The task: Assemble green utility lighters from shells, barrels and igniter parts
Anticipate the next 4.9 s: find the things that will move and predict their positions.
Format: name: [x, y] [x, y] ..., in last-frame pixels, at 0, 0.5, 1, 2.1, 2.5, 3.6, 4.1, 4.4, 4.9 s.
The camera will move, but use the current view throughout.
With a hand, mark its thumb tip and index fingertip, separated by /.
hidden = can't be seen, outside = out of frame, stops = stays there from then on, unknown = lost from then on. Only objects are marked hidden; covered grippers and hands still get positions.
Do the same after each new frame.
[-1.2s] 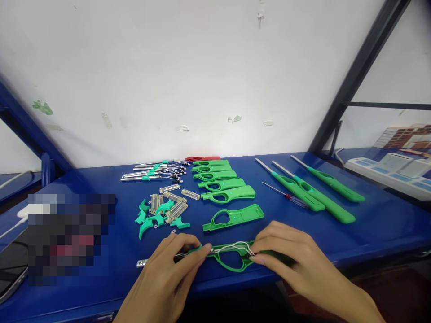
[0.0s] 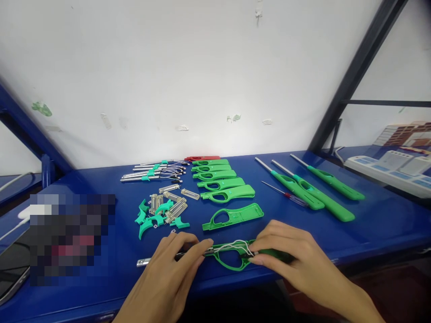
teal plastic trigger: [179, 223] [179, 223] [185, 222] [216, 242] [232, 253] [240, 255] [243, 257] [245, 259] [246, 261]
open green lighter shell with barrel and wires: [233, 252] [234, 251] [235, 251] [239, 251] [240, 250] [245, 253] [247, 255] stops
left hand: [194, 256]/[213, 240] [179, 224]/[188, 219] [184, 220]/[187, 223] [218, 262]/[235, 258] [207, 246]/[231, 243] [224, 254]/[236, 251] [226, 256]/[238, 255] [227, 256]/[240, 255] [228, 257]/[242, 258]
right hand: [252, 259]/[249, 257] [252, 257]/[250, 255] [253, 259]/[250, 257] [253, 257]/[249, 254] [253, 258]/[249, 255] [254, 256]/[258, 258] [253, 253]/[260, 260] [254, 254]/[260, 260] [255, 259]/[262, 265]

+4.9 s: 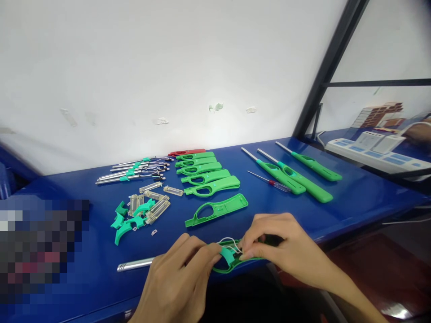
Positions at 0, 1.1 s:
left hand: [209, 253]/[223, 253] [196, 246]/[221, 241]

